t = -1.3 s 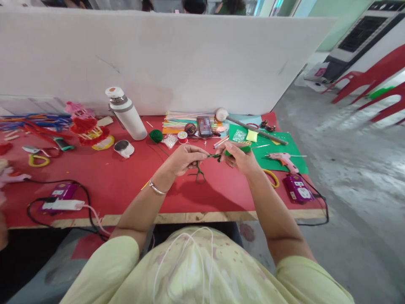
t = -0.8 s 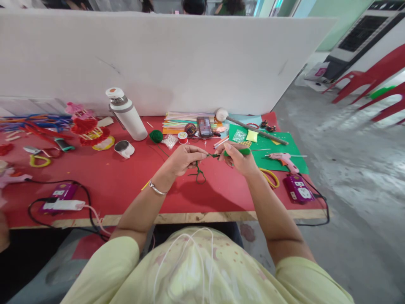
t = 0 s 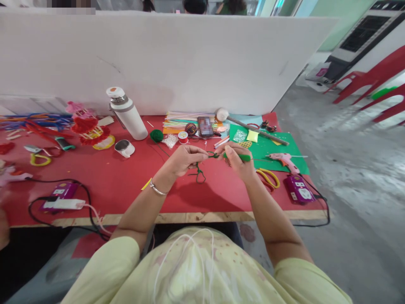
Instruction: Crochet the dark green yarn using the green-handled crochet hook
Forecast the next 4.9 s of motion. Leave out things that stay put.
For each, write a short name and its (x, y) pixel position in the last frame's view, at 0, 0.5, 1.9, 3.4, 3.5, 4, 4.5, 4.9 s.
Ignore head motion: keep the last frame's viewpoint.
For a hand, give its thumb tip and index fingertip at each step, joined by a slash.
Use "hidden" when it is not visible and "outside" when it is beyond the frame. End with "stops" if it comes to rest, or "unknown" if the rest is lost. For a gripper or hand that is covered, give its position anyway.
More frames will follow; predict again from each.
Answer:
green-handled crochet hook: (240, 157) (242, 158) (235, 171) (230, 169) (231, 169) (226, 171) (224, 172) (229, 173)
dark green crocheted yarn strip: (213, 156) (213, 157) (210, 157) (211, 156) (211, 156) (212, 156) (205, 159) (204, 159)
left hand: (209, 158)/(207, 158) (211, 157)/(208, 158) (211, 155)/(205, 157) (209, 154)/(213, 150) (210, 155)/(214, 149) (214, 153)/(212, 144) (206, 159)/(206, 152) (203, 157)/(204, 152)
right hand: (227, 147)/(218, 160) (228, 148)/(218, 157) (222, 162)/(217, 167) (218, 161)/(213, 161) (218, 160)/(212, 161) (216, 161)/(212, 161) (209, 173)/(208, 162) (212, 169)/(208, 160)

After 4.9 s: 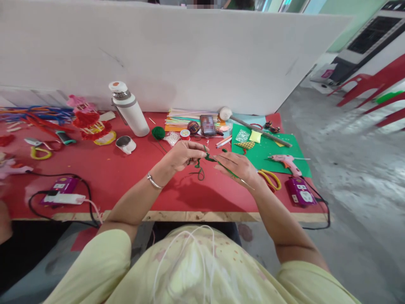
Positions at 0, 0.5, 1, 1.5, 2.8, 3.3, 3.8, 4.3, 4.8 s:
green-handled crochet hook: (232, 173) (240, 171) (247, 170) (246, 168) (238, 155) (244, 155) (238, 162) (227, 167) (219, 168)
dark green crocheted yarn strip: (207, 158) (212, 161) (218, 164) (218, 158) (218, 161) (220, 163) (217, 159) (211, 155) (212, 155)
left hand: (206, 156)/(207, 151) (208, 160)/(209, 157) (213, 161)/(214, 157) (215, 156)/(213, 151) (217, 164)/(218, 153) (216, 164)/(217, 155) (209, 157)/(213, 152) (206, 150)/(206, 143) (211, 152)/(209, 147)
right hand: (215, 168)/(210, 159) (223, 170)/(216, 163) (231, 164)/(222, 166) (232, 159)/(224, 165) (226, 151)/(220, 161) (229, 152)/(222, 161) (223, 157)/(218, 162) (215, 159)/(211, 161) (210, 162)/(210, 156)

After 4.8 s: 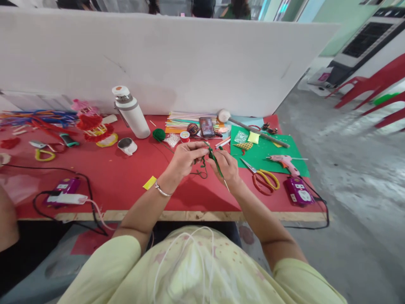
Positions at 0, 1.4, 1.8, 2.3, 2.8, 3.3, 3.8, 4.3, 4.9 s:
green-handled crochet hook: (218, 167) (229, 161) (223, 169) (225, 168) (215, 165) (220, 165) (224, 162) (222, 165) (227, 164)
right hand: (208, 161)/(208, 155) (218, 152)/(213, 166) (212, 160)/(209, 161) (212, 157)/(213, 161) (207, 155)/(208, 155) (207, 166)/(208, 158) (210, 162)/(210, 154) (208, 163)/(210, 154) (214, 164)/(210, 154)

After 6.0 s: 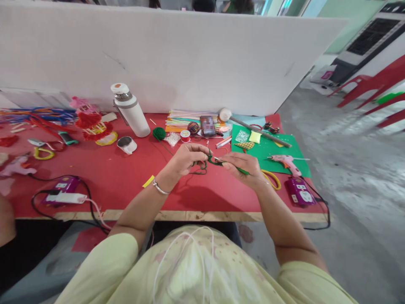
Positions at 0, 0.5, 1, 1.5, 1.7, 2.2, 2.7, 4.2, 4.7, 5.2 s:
green-handled crochet hook: (239, 169) (240, 172) (244, 169) (240, 164) (238, 160) (234, 158) (237, 163) (223, 157) (213, 150) (204, 137)
dark green crocheted yarn strip: (212, 160) (214, 161) (215, 164) (212, 161) (212, 160) (211, 156) (212, 157) (207, 153) (203, 150) (192, 135)
left hand: (208, 159)/(210, 154) (211, 158)/(211, 154) (210, 160)/(211, 156) (206, 157)/(207, 154) (206, 154)/(206, 152) (207, 151)/(206, 148) (208, 152)/(206, 150) (209, 145)/(209, 140) (203, 137)/(205, 133) (194, 125)/(195, 123)
right hand: (224, 166)/(217, 161) (224, 167)/(217, 160) (228, 164)/(219, 164) (223, 160)/(215, 161) (222, 155)/(215, 159) (220, 154)/(213, 155) (223, 159)/(215, 158) (208, 155)/(208, 160) (210, 128)/(209, 122) (201, 125)/(212, 118)

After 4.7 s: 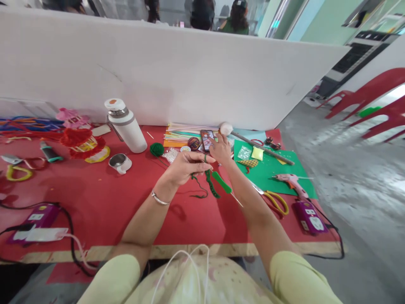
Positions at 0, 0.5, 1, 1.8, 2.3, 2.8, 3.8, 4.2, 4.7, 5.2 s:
green-handled crochet hook: (222, 182) (211, 167) (210, 159) (229, 181) (222, 192) (227, 191) (229, 195) (230, 192) (226, 194) (230, 195)
dark green crocheted yarn strip: (210, 182) (198, 164) (197, 162) (211, 175) (211, 174) (212, 178) (212, 179) (216, 173) (213, 178) (208, 192)
left hand: (211, 167)/(212, 160) (201, 153)/(201, 149) (197, 148)/(196, 143) (209, 173)/(207, 160) (212, 173)/(210, 164) (212, 176)/(210, 168) (212, 178)/(210, 172) (211, 172)/(214, 168) (213, 176)/(209, 166) (209, 183)/(211, 171)
right hand: (213, 145)/(210, 139) (202, 140)/(213, 133) (200, 152)/(201, 142) (219, 170)/(211, 181) (213, 184)/(207, 179) (213, 186)/(210, 180) (215, 192)/(211, 180) (216, 187)/(214, 179) (215, 189)/(211, 180) (215, 196)/(213, 181)

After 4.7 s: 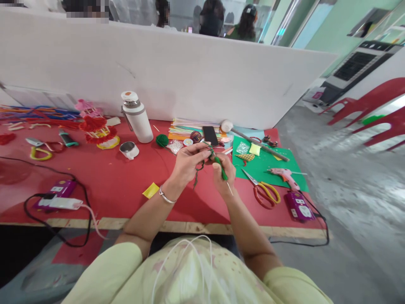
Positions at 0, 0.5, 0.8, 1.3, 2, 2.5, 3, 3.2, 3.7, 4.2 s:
green-handled crochet hook: (222, 170) (225, 170) (231, 171) (237, 174) (232, 174) (233, 172) (233, 174) (233, 175) (235, 176) (223, 175)
dark green crocheted yarn strip: (211, 156) (207, 167) (206, 166) (210, 169) (212, 161) (213, 161) (213, 162) (214, 162) (212, 164) (211, 155)
right hand: (213, 165)/(210, 159) (213, 172)/(211, 158) (218, 171)/(214, 158) (224, 172)/(219, 162) (219, 170)/(215, 158) (220, 168)/(214, 159) (222, 167)/(216, 158) (223, 167)/(217, 158) (226, 165)/(216, 159) (214, 167)/(212, 157)

